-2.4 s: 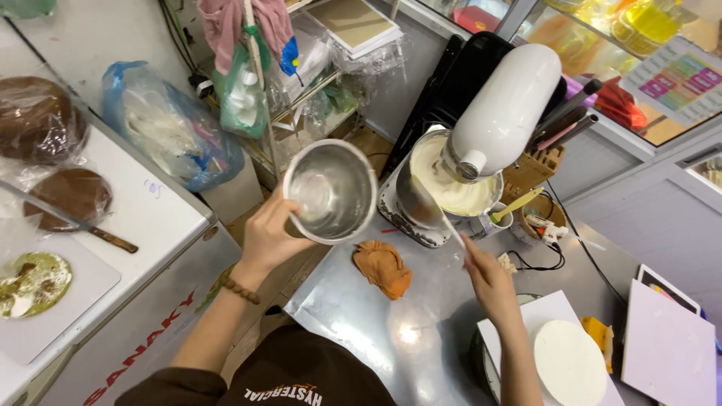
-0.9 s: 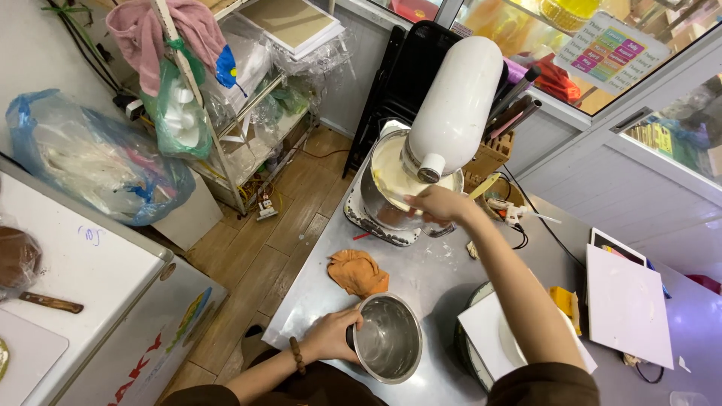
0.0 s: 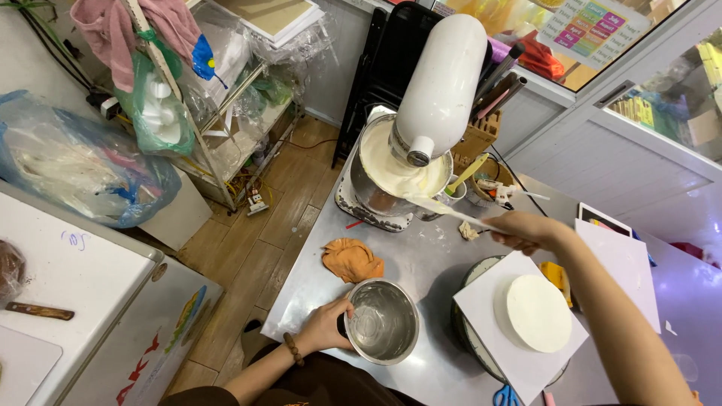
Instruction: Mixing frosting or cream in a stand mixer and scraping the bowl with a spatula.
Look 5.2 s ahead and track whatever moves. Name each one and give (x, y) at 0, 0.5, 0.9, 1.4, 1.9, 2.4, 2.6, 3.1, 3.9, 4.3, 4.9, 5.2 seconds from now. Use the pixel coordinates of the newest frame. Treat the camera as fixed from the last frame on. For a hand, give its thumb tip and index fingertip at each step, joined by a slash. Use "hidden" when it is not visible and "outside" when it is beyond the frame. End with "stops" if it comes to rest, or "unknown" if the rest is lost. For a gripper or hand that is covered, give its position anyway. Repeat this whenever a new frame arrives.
white spatula: (447, 210) (471, 191) (411, 188) (375, 167) (404, 204) (451, 199) (435, 195) (492, 178) (419, 162) (379, 153) (415, 202) (436, 227)
left hand: (358, 347)/(348, 319) (361, 343)/(353, 318) (345, 345)/(340, 296) (296, 321)/(280, 294) stops
right hand: (482, 219)/(500, 244) (500, 198)/(499, 211) (450, 197)/(446, 203) (402, 182)/(399, 185) (425, 239)/(417, 214) (479, 220)/(472, 225) (453, 218)/(442, 223) (527, 186)/(517, 179) (400, 183)/(409, 195) (399, 166)/(402, 180) (438, 223)/(436, 239) (467, 248)/(468, 262)

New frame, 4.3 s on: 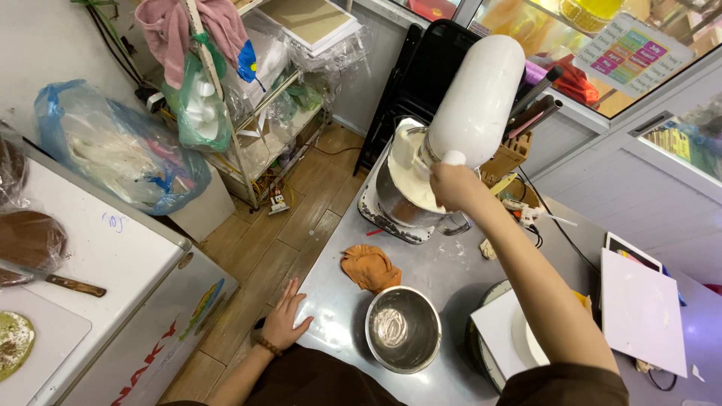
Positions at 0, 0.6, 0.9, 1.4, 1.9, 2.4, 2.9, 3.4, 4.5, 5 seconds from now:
small steel bowl: (403, 329) (403, 329) (403, 329) (404, 326) (411, 345) outside outside outside stops
white spatula: (415, 160) (444, 212) (463, 239) (479, 225) (500, 397) outside outside outside (434, 260) (403, 283)
crumpled orange cloth: (370, 267) (370, 267) (370, 267) (370, 267) (370, 267) (370, 267) (370, 267) (370, 267) (393, 265) (370, 300)
left hand: (312, 317)/(305, 295) (311, 315)/(305, 293) (311, 315)/(306, 291) (372, 310)/(365, 306) (380, 321)/(375, 325) outside (584, 404)/(578, 402) outside (400, 258)/(405, 263) (391, 280)/(389, 283)
right hand: (435, 175)/(436, 189) (467, 235)/(463, 251) (494, 263)/(493, 277) (485, 271)/(486, 247) outside outside unknown

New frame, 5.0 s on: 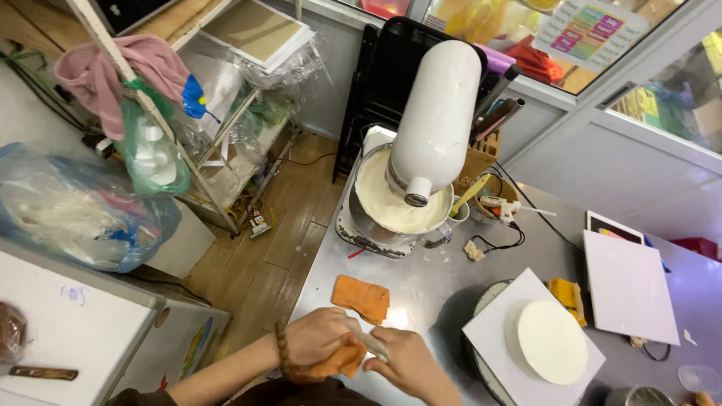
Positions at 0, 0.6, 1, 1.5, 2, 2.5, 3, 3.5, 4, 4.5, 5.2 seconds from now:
white spatula: (367, 339) (383, 289) (393, 260) (403, 227) (357, 198) (363, 216) (399, 244) (462, 267) (461, 223) (432, 239) (447, 224)
crumpled orange cloth: (336, 360) (365, 313) stops
left hand: (353, 339)/(352, 340) (349, 334)/(355, 307) (326, 344)/(330, 326) (321, 340)/(323, 315) (327, 343)/(329, 319) (327, 343)/(329, 322) (327, 344)/(331, 323) (326, 344)/(330, 322) (329, 343)/(333, 323) stops
right hand: (359, 366)/(370, 348) (492, 193)/(489, 187) (470, 186)/(473, 190) (416, 221)/(427, 246) (366, 194)/(357, 216) (365, 211)/(353, 212) (414, 261)/(410, 278) (491, 292)/(490, 309) (488, 233)/(486, 224) (471, 272)/(456, 250) (467, 234)/(466, 242)

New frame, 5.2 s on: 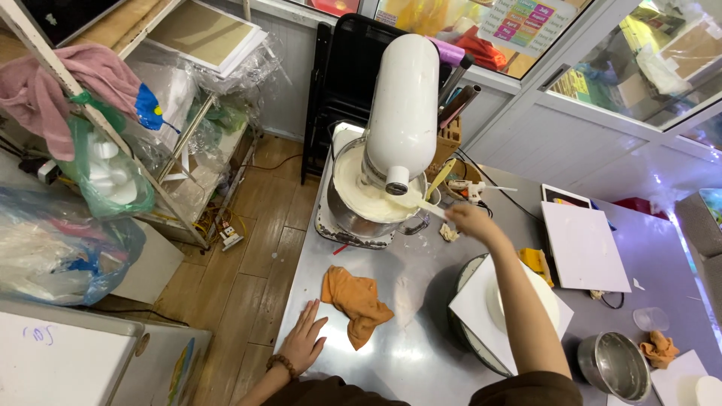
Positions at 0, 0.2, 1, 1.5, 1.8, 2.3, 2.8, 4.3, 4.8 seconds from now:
white spatula: (424, 205) (445, 216) (433, 187) (426, 198) (431, 204) (425, 209) (453, 245) hidden hidden
right hand: (444, 212)/(443, 220) (478, 228)/(477, 237) (442, 195)/(451, 206) (435, 221)/(438, 220) (438, 225)/(439, 227) (437, 232)/(425, 232) (468, 284)/(464, 268) (383, 145)/(380, 138) (397, 150)/(395, 153)

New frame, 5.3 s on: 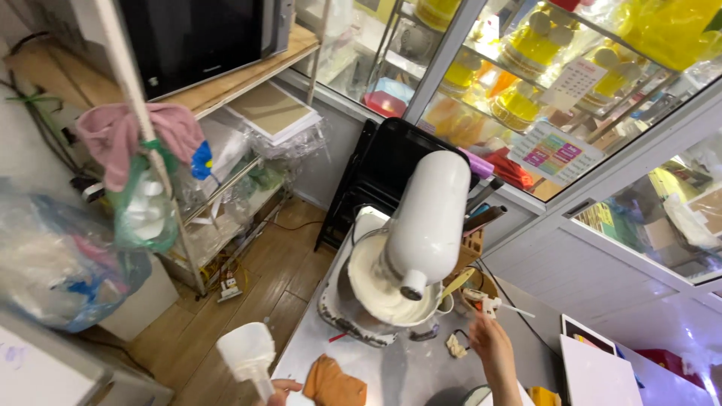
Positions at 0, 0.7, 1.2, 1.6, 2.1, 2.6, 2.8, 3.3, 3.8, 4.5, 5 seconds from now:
white spatula: (256, 370) (352, 400) (474, 346) (454, 331) (431, 314) (401, 323) (415, 328) (463, 322) (458, 323) (451, 324) (415, 403)
left hand: (275, 396)/outside outside outside/(289, 385) outside/(274, 391) stops
right hand: (485, 319)/(472, 315) outside (466, 403)/(471, 387) (455, 281)/(458, 283) (441, 313)/(439, 325) (408, 322)/(406, 353) (432, 344)/(439, 377) (493, 353)/(500, 359) (433, 340)/(420, 317) (477, 383)/(474, 354) outside

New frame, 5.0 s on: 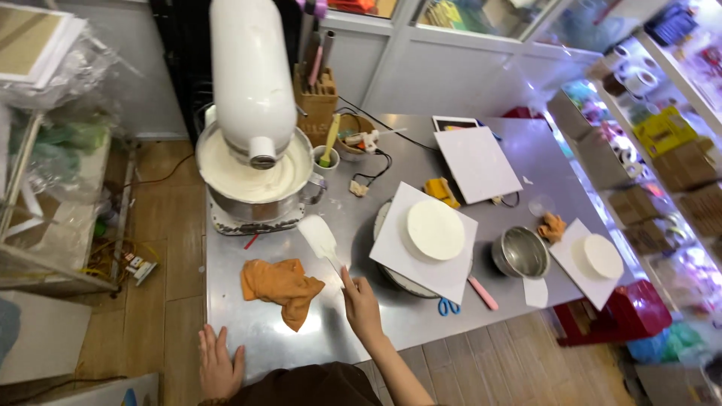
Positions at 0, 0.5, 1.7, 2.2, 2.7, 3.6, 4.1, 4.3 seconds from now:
white spatula: (331, 255) (361, 282) hidden hidden hidden (287, 343) stops
left hand: (242, 348)/(222, 327) (244, 349)/(224, 327) outside outside outside outside (54, 362)/(90, 331) (107, 339)/(97, 323)
right hand: (344, 291)/(341, 267) (358, 316)/(367, 290) unknown

